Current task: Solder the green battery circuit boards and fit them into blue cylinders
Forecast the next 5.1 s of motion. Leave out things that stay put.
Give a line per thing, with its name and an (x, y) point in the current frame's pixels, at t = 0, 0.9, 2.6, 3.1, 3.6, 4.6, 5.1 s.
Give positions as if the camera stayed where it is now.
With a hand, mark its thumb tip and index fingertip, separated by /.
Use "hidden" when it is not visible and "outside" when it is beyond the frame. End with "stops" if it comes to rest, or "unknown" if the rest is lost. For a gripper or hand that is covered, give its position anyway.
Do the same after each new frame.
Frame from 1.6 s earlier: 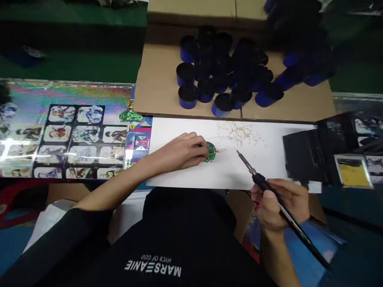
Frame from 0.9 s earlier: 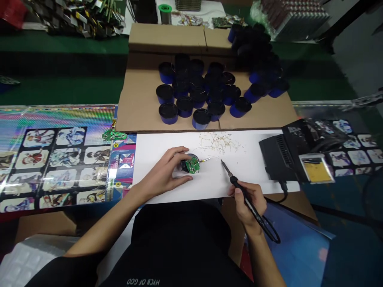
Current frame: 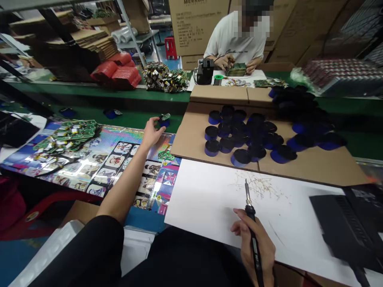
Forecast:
black soldering iron: (252, 223) (255, 225) (275, 213) (274, 211) (275, 215) (266, 217) (248, 217)
blue cylinder: (163, 123) (153, 129) stops
green circuit board with battery: (164, 117) (153, 124) stops
blue cylinder: (212, 147) (212, 147) (212, 147) (212, 147) (212, 147) (211, 196) (219, 198)
green circuit board with battery: (168, 156) (189, 175) (251, 196) (251, 196) (250, 197) (241, 206) (225, 208)
left hand: (165, 127)/(160, 120) (199, 175)/(195, 172) unknown
right hand: (242, 223)/(236, 212) (239, 222)/(236, 214) (246, 206)/(262, 200) (246, 205)/(262, 199) (244, 207)/(263, 201) (238, 216)/(251, 206) (227, 219)/(233, 206)

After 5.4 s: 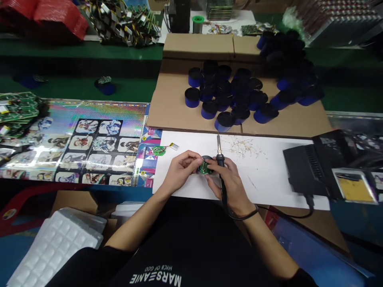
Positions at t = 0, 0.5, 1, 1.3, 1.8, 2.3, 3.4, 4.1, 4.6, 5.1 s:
black soldering iron: (221, 171) (229, 157) (230, 156) (231, 157) (229, 163) (262, 168) (244, 185) (255, 175) (229, 169) (228, 166)
left hand: (203, 159)/(201, 162) (204, 162)/(204, 163) (205, 164)/(204, 162) (205, 163)/(203, 162) (204, 166)/(202, 168) (202, 169)/(203, 171) (202, 168)/(202, 171) (202, 168)/(203, 172) (205, 170)/(205, 170) (206, 171)/(207, 171)
right hand: (209, 177)/(206, 167) (212, 162)/(215, 155) (208, 161)/(217, 152) (208, 162)/(221, 156) (211, 170)/(215, 164) (261, 170)/(262, 158) (233, 181)/(234, 180) (255, 179)/(253, 165) (208, 174)/(211, 165) (211, 173)/(212, 166)

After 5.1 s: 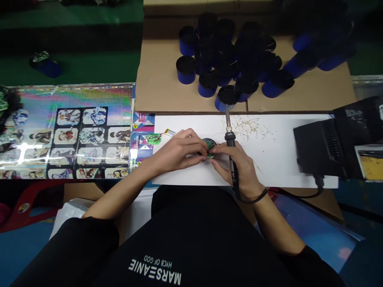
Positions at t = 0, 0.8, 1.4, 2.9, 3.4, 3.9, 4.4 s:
black soldering iron: (232, 151) (266, 171) (244, 193) (274, 184) (265, 181) (269, 178) (255, 176)
blue cylinder: (208, 147) (208, 148) (209, 146) (216, 145) (216, 147) (162, 108) (81, 48)
green circuit board with battery: (209, 151) (208, 150) (210, 148) (218, 147) (222, 150) (168, 109) (75, 37)
left hand: (206, 159)/(208, 158) (205, 157)/(207, 158) (206, 156)/(207, 158) (207, 156)/(207, 157) (203, 161)/(206, 148) (165, 124)/(157, 109) (117, 86)/(112, 79)
right hand: (212, 160)/(213, 153) (264, 177)/(270, 155) (233, 188)/(234, 181) (264, 178)/(271, 174) (256, 175)/(261, 171) (253, 174)/(268, 170) (243, 174)/(238, 169)

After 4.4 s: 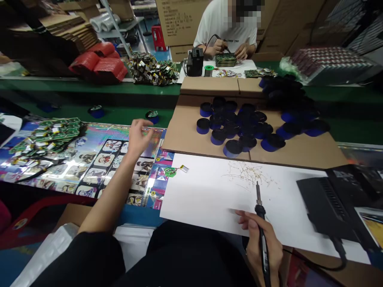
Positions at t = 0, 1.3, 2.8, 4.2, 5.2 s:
black soldering iron: (262, 225) (272, 200) (239, 197) (247, 188) (267, 207)
blue cylinder: (218, 136) (218, 137) (219, 188) stops
green circuit board with battery: (171, 171) (239, 192) (219, 191) (218, 192) (222, 192)
left hand: (155, 131)/(153, 127) (219, 145)/(218, 139) (219, 184)/(220, 182) (220, 187)/(219, 189) (215, 192)/(217, 195)
right hand: (249, 220)/(245, 214) (236, 199)/(258, 190) (219, 199)/(223, 189) (223, 188)/(233, 182) (270, 210)/(264, 192)

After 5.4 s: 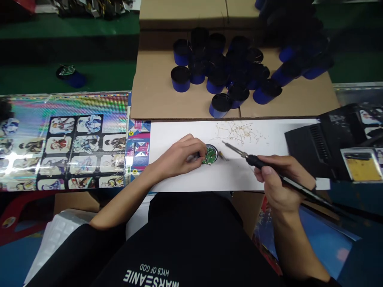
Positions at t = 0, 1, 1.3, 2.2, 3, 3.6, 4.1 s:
black soldering iron: (268, 168) (250, 175) (250, 175) (237, 160) (267, 183) (244, 198) (243, 196)
right hand: (258, 165)/(258, 158) (239, 172)/(240, 170) (240, 172)/(240, 170) (209, 166)/(220, 155) (266, 187)/(271, 169) (235, 194)/(236, 187) (234, 193)/(234, 187)

